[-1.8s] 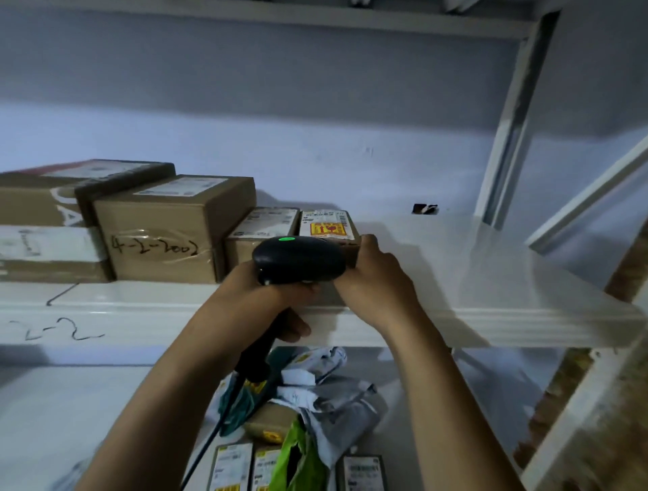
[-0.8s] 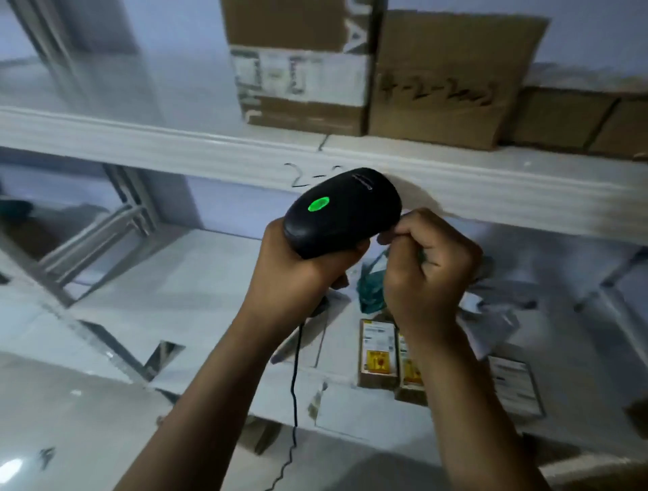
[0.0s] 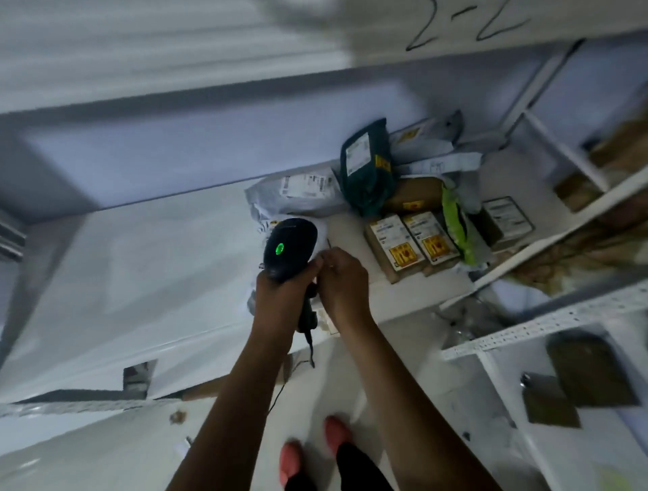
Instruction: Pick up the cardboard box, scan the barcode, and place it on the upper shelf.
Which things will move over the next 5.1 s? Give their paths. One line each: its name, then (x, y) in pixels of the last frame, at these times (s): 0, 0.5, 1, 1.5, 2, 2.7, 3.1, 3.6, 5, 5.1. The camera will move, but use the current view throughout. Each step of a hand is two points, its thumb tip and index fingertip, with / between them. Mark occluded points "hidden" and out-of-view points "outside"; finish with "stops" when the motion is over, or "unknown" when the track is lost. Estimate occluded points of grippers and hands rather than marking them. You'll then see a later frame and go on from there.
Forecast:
black handheld barcode scanner: (290, 251) (376, 256) (351, 252) (160, 336) outside outside outside outside outside outside
small cardboard box with yellow sticker: (395, 246) (395, 246) (375, 233) (250, 283) (199, 326) (232, 319) (260, 320) (257, 305) outside outside
left hand: (319, 264)/(312, 264) (394, 271)/(390, 272) (373, 269)/(368, 260) (195, 349)/(185, 343) outside outside outside (65, 485)/(12, 490) outside outside
right hand: (323, 263)/(309, 263) (402, 262)/(423, 252) (382, 256)/(395, 254) (228, 351)/(259, 312) (156, 421)/(190, 375) (185, 422)/(221, 380) (213, 421)/(250, 383) (233, 422)/(238, 377) outside outside

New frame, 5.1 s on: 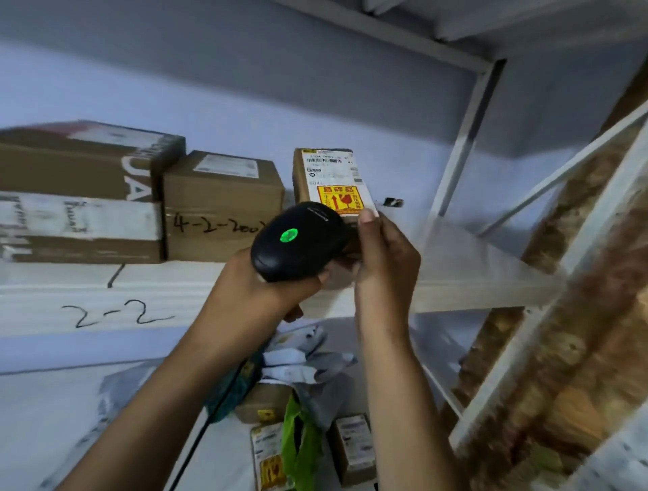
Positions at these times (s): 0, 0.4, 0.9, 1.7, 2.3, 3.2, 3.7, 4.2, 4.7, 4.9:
black handheld barcode scanner: (300, 243) (295, 235) (274, 229) (274, 251) (241, 389) (205, 458) (61, 466) outside outside outside
small cardboard box with yellow sticker: (332, 188) (321, 189) (315, 189) (317, 205) stops
small cardboard box with yellow sticker: (270, 458) (270, 458) (270, 458) (270, 458) (270, 458) (235, 444) (142, 427) outside outside outside
left hand: (321, 274)/(311, 264) (320, 261)/(310, 261) (307, 257)/(295, 241) (305, 277)/(293, 280) (271, 410)/(263, 412) (220, 479)/(218, 475) (85, 485)/(79, 483) outside outside outside
right hand: (369, 212)/(359, 205) (361, 180)/(345, 200) (330, 175)/(342, 184) (333, 206)/(353, 206) (306, 350)/(307, 375) (243, 469)/(250, 457) (122, 489)/(135, 454) outside outside outside

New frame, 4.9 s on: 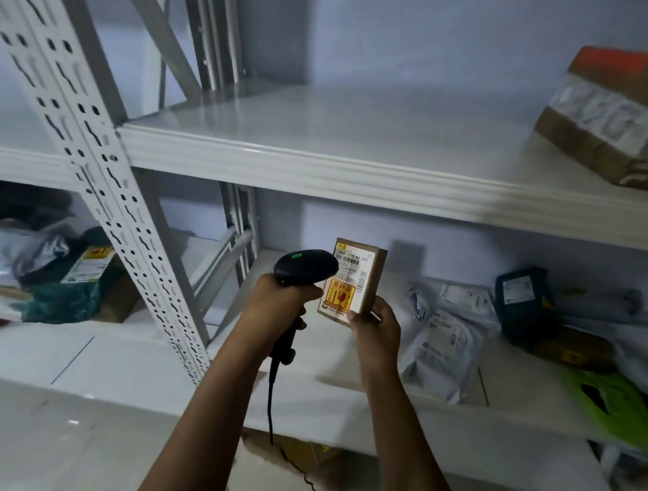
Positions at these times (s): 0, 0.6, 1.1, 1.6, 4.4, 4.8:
black handheld barcode scanner: (305, 269) (425, 324) outside outside outside outside
small cardboard box with yellow sticker: (351, 281) (479, 338) outside outside outside outside
left hand: (318, 290)/(308, 277) (444, 354)/(443, 341) outside outside outside outside
right hand: (348, 315)/(359, 296) (482, 374)/(489, 355) outside outside outside outside

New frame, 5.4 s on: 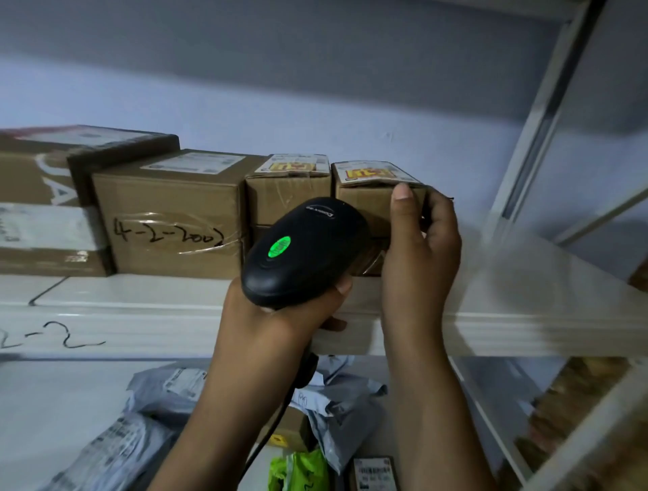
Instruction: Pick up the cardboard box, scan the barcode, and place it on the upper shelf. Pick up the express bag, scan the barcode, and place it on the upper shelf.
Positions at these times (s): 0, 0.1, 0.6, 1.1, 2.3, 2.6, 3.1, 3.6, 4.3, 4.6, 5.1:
black handheld barcode scanner: (304, 253) (305, 255) (304, 253) (293, 249) outside outside (2, 471) outside outside outside outside
light grey express bag with white label: (113, 454) (113, 454) (113, 454) (113, 454) (113, 454) (115, 469) (124, 452) outside outside outside outside
left hand: (356, 282)/(361, 268) (359, 282)/(353, 259) (348, 277)/(346, 245) (330, 276)/(321, 253) outside outside outside outside outside outside outside
right hand: (408, 186)/(402, 185) (408, 189)/(398, 189) (406, 190)/(403, 189) (408, 201)/(417, 203) outside outside outside outside outside outside outside

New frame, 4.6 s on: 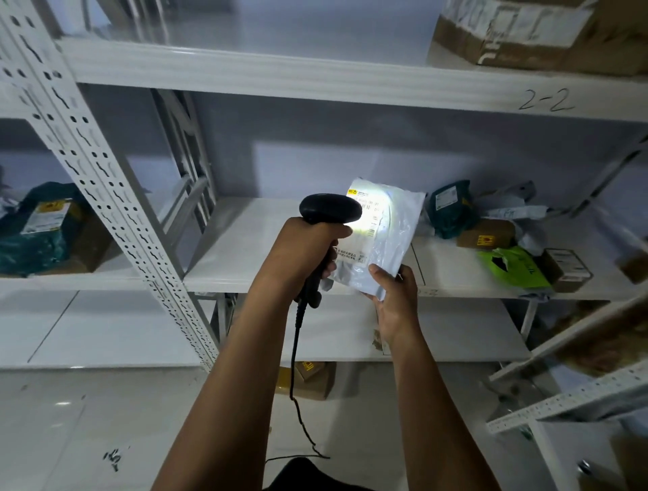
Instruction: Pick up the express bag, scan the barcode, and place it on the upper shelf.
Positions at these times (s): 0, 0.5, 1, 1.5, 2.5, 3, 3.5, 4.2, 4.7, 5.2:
black handheld barcode scanner: (328, 212) (328, 200) (323, 194) (302, 198) (308, 214) (311, 238) (321, 245) (317, 249) (309, 246) (305, 248)
light grey express bag with white label: (376, 237) (379, 237) (382, 243) (374, 242) (357, 243) (357, 255) (369, 266) (356, 268) (358, 269) (364, 270)
left hand: (346, 234)/(337, 244) (343, 220)/(333, 233) (338, 218)/(325, 231) (318, 220)/(307, 235) (319, 240)/(308, 250) (316, 266)/(306, 262) (321, 273)/(314, 268) (319, 278)/(311, 271) (309, 275)/(300, 271) (308, 278)/(297, 273)
right hand: (368, 269)/(379, 262) (374, 268)/(384, 262) (375, 269)/(384, 262) (365, 274)/(373, 262) (354, 277)/(364, 268) (375, 274)/(384, 261) (386, 279)/(396, 266) (383, 275)/(386, 265) (384, 276)/(387, 266) (388, 277)/(394, 268)

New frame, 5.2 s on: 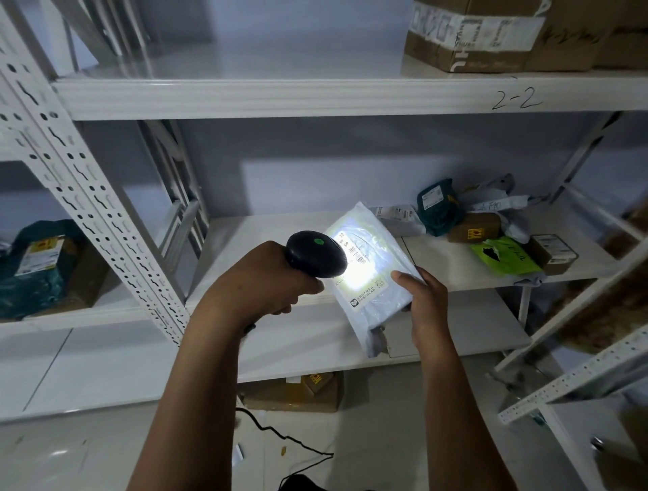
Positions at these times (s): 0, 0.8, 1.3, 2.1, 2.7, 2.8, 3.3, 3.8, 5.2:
black handheld barcode scanner: (315, 255) (314, 254) (307, 253) (280, 212) (299, 220) (304, 222) (315, 223) (321, 226) (298, 222)
light grey express bag with white label: (367, 273) (363, 273) (355, 264) (364, 233) (373, 233) (375, 233) (394, 234) (399, 230) (377, 223)
left hand: (320, 283)/(309, 280) (318, 283)/(311, 277) (312, 280)/(302, 277) (301, 233)/(297, 246) (320, 246)/(316, 254) (325, 246)/(321, 253) (336, 243)/(333, 248) (340, 249)/(339, 259) (323, 237)/(319, 247)
right hand: (392, 276)/(397, 267) (386, 276)/(390, 268) (386, 267)/(389, 255) (375, 272)/(380, 245) (379, 276)/(387, 247) (380, 275)/(389, 246) (393, 275)/(409, 249) (398, 275)/(415, 246) (377, 271)/(397, 240)

